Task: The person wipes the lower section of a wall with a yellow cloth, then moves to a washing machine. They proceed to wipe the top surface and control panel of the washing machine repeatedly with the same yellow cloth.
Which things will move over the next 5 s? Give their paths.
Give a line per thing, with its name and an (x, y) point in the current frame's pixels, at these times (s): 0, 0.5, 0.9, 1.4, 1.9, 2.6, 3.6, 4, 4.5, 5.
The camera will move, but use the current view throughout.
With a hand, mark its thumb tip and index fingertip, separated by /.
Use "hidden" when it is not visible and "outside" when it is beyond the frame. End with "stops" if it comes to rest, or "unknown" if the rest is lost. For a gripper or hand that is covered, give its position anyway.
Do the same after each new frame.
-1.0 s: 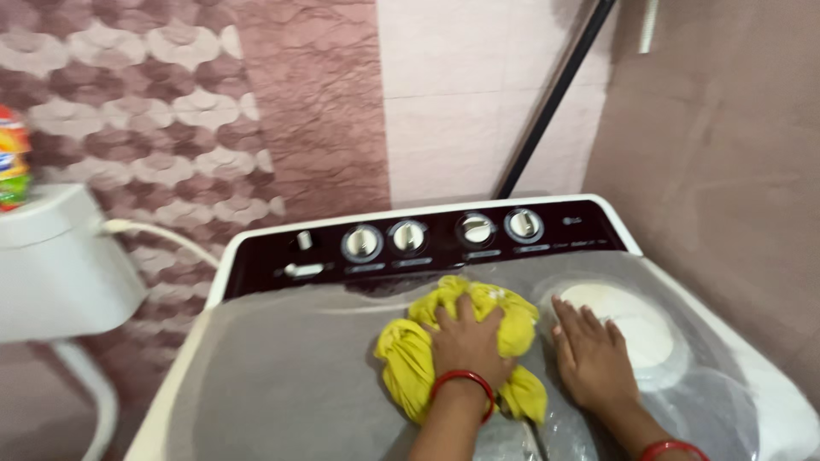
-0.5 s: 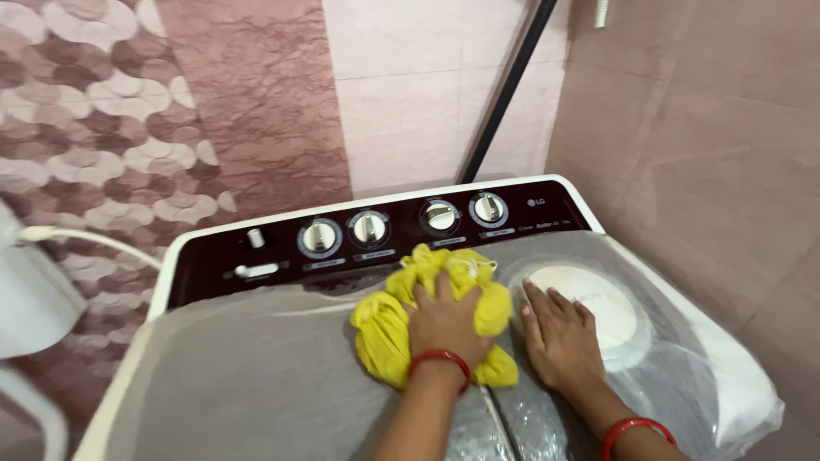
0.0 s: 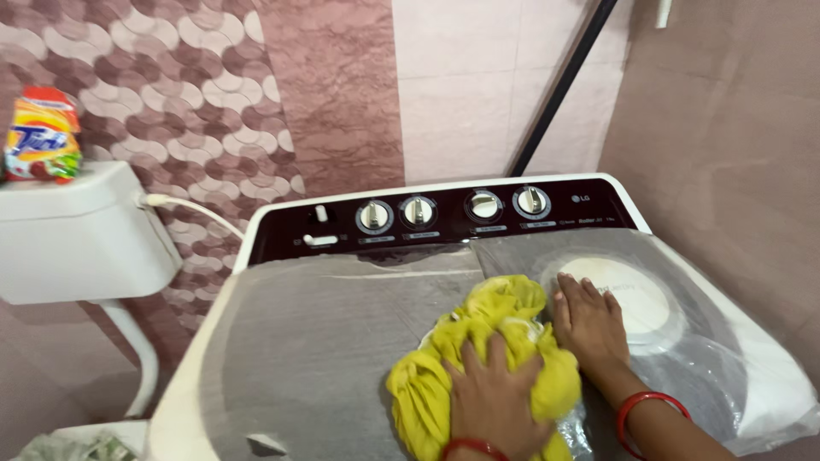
yellow cloth: (484, 374) (457, 292) (473, 324) (460, 340) (321, 286) (377, 312) (479, 274) (648, 274) (551, 298) (598, 343)
left hand: (546, 426)/(535, 360) (506, 288)/(488, 252) (537, 363)/(521, 308) (509, 370)/(495, 319) (371, 274)/(342, 239) (454, 328)/(423, 286) (402, 313)/(380, 288) (404, 311)/(384, 285) (407, 313)/(391, 288) (397, 308)/(386, 284)
right hand: (559, 299)/(563, 276) (568, 311)/(569, 293) (558, 299)/(570, 278) (560, 310)/(578, 283) (558, 306)/(565, 287) (537, 320)/(552, 288) (466, 289)/(471, 250) (637, 272)/(659, 243) (521, 318)/(524, 276) (638, 399)/(625, 345)

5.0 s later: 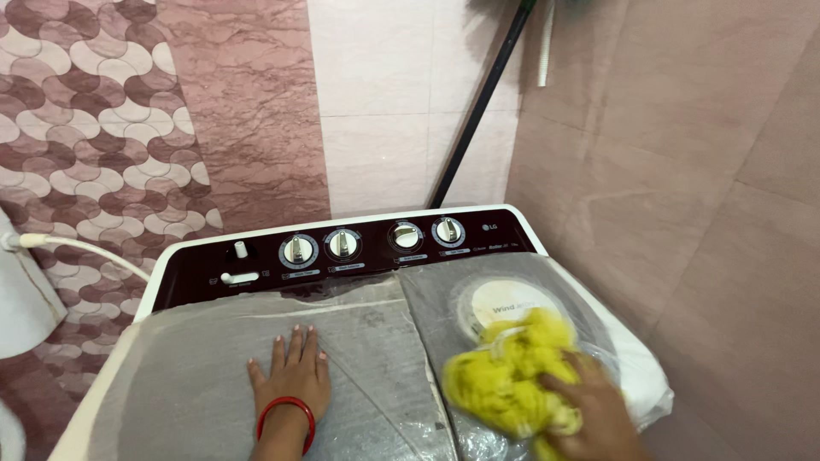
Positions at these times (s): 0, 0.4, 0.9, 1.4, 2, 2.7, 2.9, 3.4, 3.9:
yellow cloth: (515, 379) (555, 340) (419, 361) (548, 311) (488, 387) (451, 342) (438, 382) (574, 329) (410, 355)
left hand: (319, 356)/(309, 330) (317, 362)/(307, 336) (318, 369)/(313, 339) (318, 368)/(309, 339) (320, 361)/(310, 333) (326, 365)/(319, 333) (325, 367)/(318, 336) (331, 374)/(318, 345) (324, 379)/(307, 346)
right hand: (550, 432)/(539, 380) (530, 351)/(546, 312) (437, 389)/(420, 337) (527, 317)/(538, 289) (500, 423)/(504, 395) (412, 371)/(430, 318) (446, 436)/(440, 384) (557, 313)/(577, 280) (389, 374)/(383, 331)

